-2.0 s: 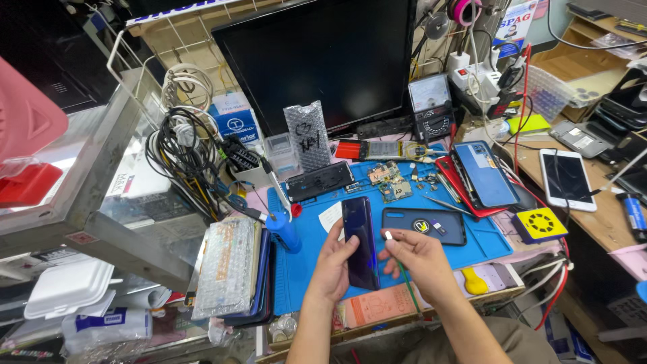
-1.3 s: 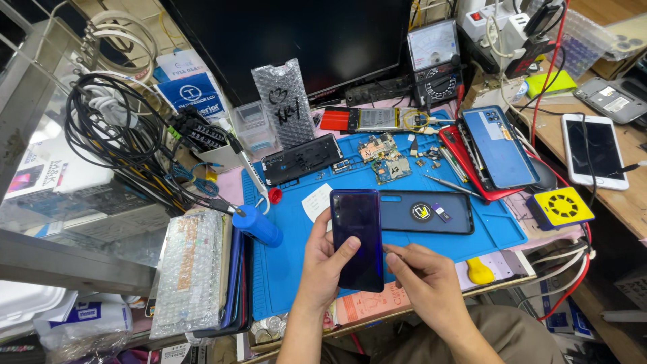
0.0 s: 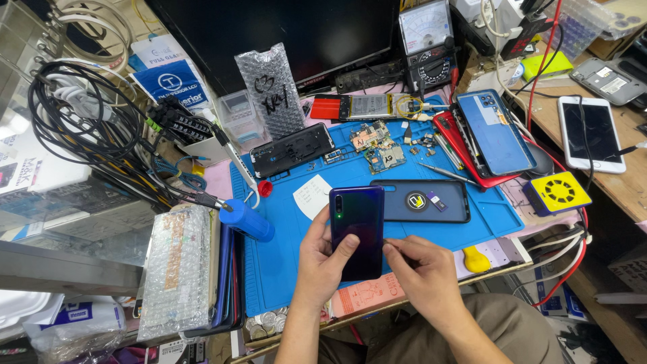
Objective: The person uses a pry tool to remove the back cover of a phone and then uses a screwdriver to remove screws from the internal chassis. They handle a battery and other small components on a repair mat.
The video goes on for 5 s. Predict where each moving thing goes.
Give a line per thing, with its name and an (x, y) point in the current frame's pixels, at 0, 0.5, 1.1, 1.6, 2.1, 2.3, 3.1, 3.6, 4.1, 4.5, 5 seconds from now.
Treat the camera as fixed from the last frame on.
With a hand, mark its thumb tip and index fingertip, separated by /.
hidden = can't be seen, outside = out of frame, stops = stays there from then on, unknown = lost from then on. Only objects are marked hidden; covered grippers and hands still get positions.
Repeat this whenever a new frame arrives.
glossy purple-blue smartphone: (358, 233) (363, 242) (340, 231) (331, 224) (328, 236) (325, 238) (323, 239) (316, 238) (312, 238) (310, 235) (320, 240)
thin green-handled blade tool: hidden (392, 277) (379, 281) (388, 286) (399, 292) (407, 296) (442, 317) (433, 318) (425, 318) (424, 308) (423, 297)
left hand: (356, 236)/(341, 199) (358, 233)/(353, 199) (334, 226)/(319, 194) (364, 240)/(318, 203) (355, 249)/(281, 212) (353, 250)/(278, 213) (357, 268)/(282, 211) (347, 262)/(282, 205) (345, 260)/(275, 210) (337, 262)/(277, 205) (349, 271)/(288, 207)
right hand: (389, 249)/(387, 242) (384, 285)/(384, 284) (370, 286)/(372, 292) (371, 274)/(377, 258) (372, 277)/(378, 274) (380, 283)/(378, 275) (374, 289)/(372, 278) (366, 291)/(364, 282) (362, 286)/(364, 279) (383, 305)/(384, 302) (387, 321)/(380, 308)

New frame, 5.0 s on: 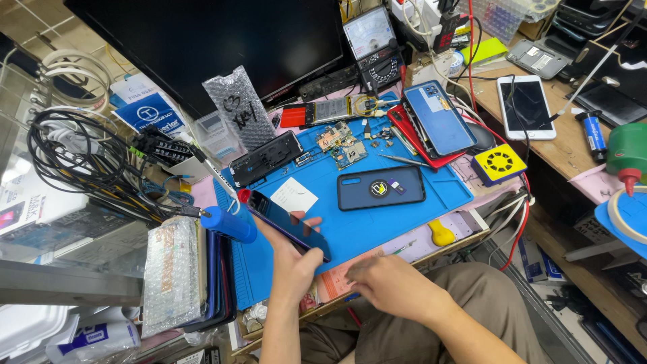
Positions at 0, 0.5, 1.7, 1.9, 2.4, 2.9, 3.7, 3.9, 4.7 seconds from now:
glossy purple-blue smartphone: (289, 225) (293, 233) (294, 223) (297, 222) (303, 215) (302, 226) (309, 226) (310, 222) (335, 212)
thin green-handled blade tool: (379, 261) (363, 273) stops
yellow-handled pry tool: (440, 233) (434, 229) (370, 254) (370, 257) (367, 254) (357, 268) (366, 270) (366, 266) (378, 260)
left hand: (317, 249)/(259, 201) (313, 261)/(274, 207) (317, 229)/(262, 207) (325, 231)/(261, 206) (337, 225)/(257, 194) (319, 242)/(257, 199) (275, 206)/(269, 191) (275, 204)/(274, 191) (362, 244)/(301, 169)
right hand: (356, 289)/(350, 279) (426, 242)/(439, 237) (356, 255)/(358, 244) (356, 257)/(357, 245) (356, 257)/(356, 246) (350, 267)/(340, 241) (355, 267)/(349, 245) (356, 265)/(350, 243) (367, 262)/(366, 253)

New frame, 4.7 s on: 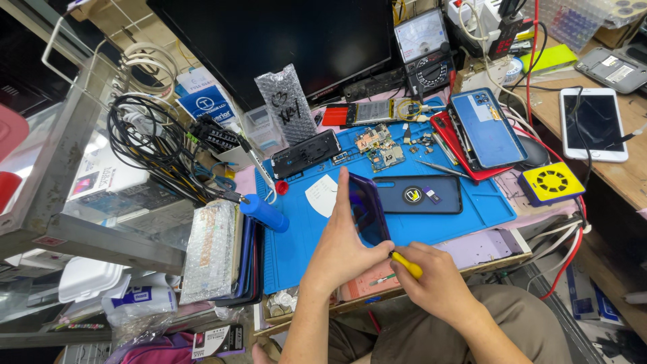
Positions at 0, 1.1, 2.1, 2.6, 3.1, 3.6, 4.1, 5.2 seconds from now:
glossy purple-blue smartphone: (367, 210) (337, 215) (378, 235) (366, 242) (357, 245) (363, 246) (356, 255) (341, 251)
yellow-handled pry tool: (406, 265) (394, 269) (417, 257) (417, 257) (412, 256) (418, 258) stops
left hand: (391, 246)/(338, 165) (358, 236)/(297, 183) (376, 281)/(373, 191) (334, 273)/(379, 208) (389, 273)/(380, 221) (384, 277)/(384, 223) (373, 292)/(391, 242) (396, 287)/(393, 250)
right hand: (395, 265)/(394, 255) (384, 265)/(385, 253) (401, 253)/(399, 242) (400, 256)/(392, 249) (397, 254)/(392, 253) (402, 253)/(396, 248) (401, 261)/(397, 263) (399, 261)/(398, 261)

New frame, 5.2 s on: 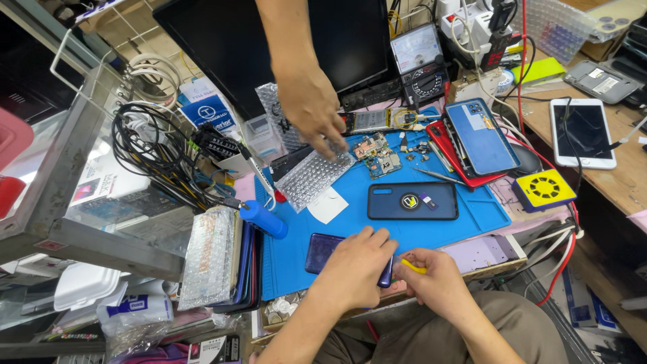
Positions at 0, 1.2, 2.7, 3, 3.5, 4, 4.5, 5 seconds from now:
glossy purple-blue smartphone: (339, 257) (341, 252) (365, 249) (365, 258) (365, 260) (379, 278) (374, 267) (365, 238)
yellow-handled pry tool: (413, 267) (434, 292) (409, 272) (403, 276) (402, 276) (418, 267) (426, 258) (421, 260)
left hand: (393, 292)/(389, 255) (360, 303)/(397, 285) (352, 293)/(377, 264) (378, 233)/(349, 212) (367, 224)/(349, 209) (375, 237)/(371, 226) (398, 270)/(380, 232) (382, 253)/(357, 203)
right hand: (396, 267)/(395, 267) (414, 279)/(400, 271) (391, 270)/(386, 265) (385, 274)/(380, 268) (381, 273)/(379, 267) (397, 260)/(393, 253) (402, 252)/(400, 244) (395, 262)/(404, 243)

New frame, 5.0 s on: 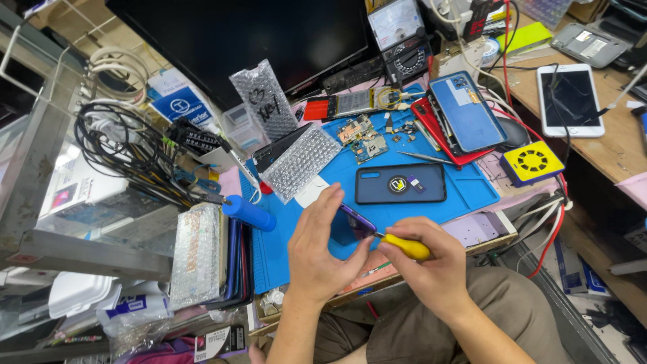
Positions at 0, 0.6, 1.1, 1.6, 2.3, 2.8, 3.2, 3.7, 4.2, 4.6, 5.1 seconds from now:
glossy purple-blue smartphone: (350, 225) (332, 226) (322, 227) (332, 232) (342, 256) (345, 260) (349, 250) (367, 223) (395, 218) (387, 233) (379, 240)
yellow-handled pry tool: (406, 246) (392, 252) (419, 251) (432, 247) stops
left hand: (369, 239)/(339, 190) (349, 239)/(317, 192) (310, 219)/(282, 190) (329, 241)/(297, 189) (340, 284)/(336, 215) (339, 275)/(330, 218) (343, 272)/(338, 214) (359, 256)/(354, 224) (355, 256)/(334, 209) (376, 255)/(330, 208) (355, 259)/(330, 207)
right hand: (383, 248)/(391, 228) (378, 250)/(383, 233) (427, 253)/(415, 242) (354, 273)/(348, 213) (356, 284)/(344, 217) (356, 286)/(341, 219) (358, 280)/(343, 216) (360, 257)/(366, 195) (398, 238)/(406, 175) (389, 250)/(406, 200) (374, 261)/(404, 211)

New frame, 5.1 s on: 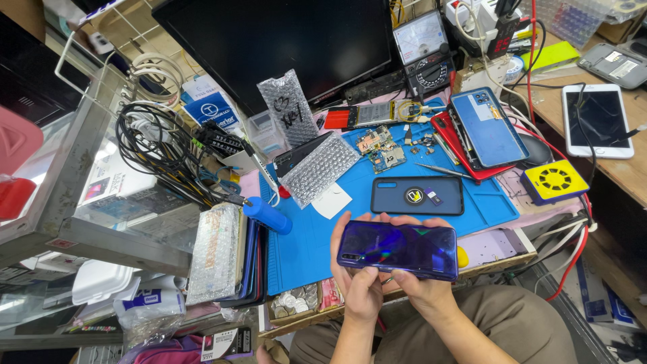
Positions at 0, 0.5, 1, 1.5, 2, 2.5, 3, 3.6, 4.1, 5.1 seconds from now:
glossy purple-blue smartphone: (397, 250) (403, 248) (409, 267) (410, 270) (411, 266) (405, 260) (396, 258) (406, 254) (407, 256) (395, 243)
left hand: (373, 267)/(349, 214) (350, 254)/(341, 216) (347, 281)/(363, 244) (352, 274)/(360, 261) (390, 317)/(363, 253) (400, 298)/(376, 241) (393, 302)/(382, 239) (419, 295)/(414, 230) (411, 291)/(408, 236) (397, 273)/(335, 215)
right hand: (392, 270)/(423, 222) (396, 269)/(427, 222) (418, 295)/(420, 231) (423, 301)/(414, 226) (402, 306)/(412, 232) (397, 297)/(405, 228) (398, 296)/(391, 232) (392, 284)/(394, 239) (387, 286)/(390, 240) (397, 270)/(399, 224)

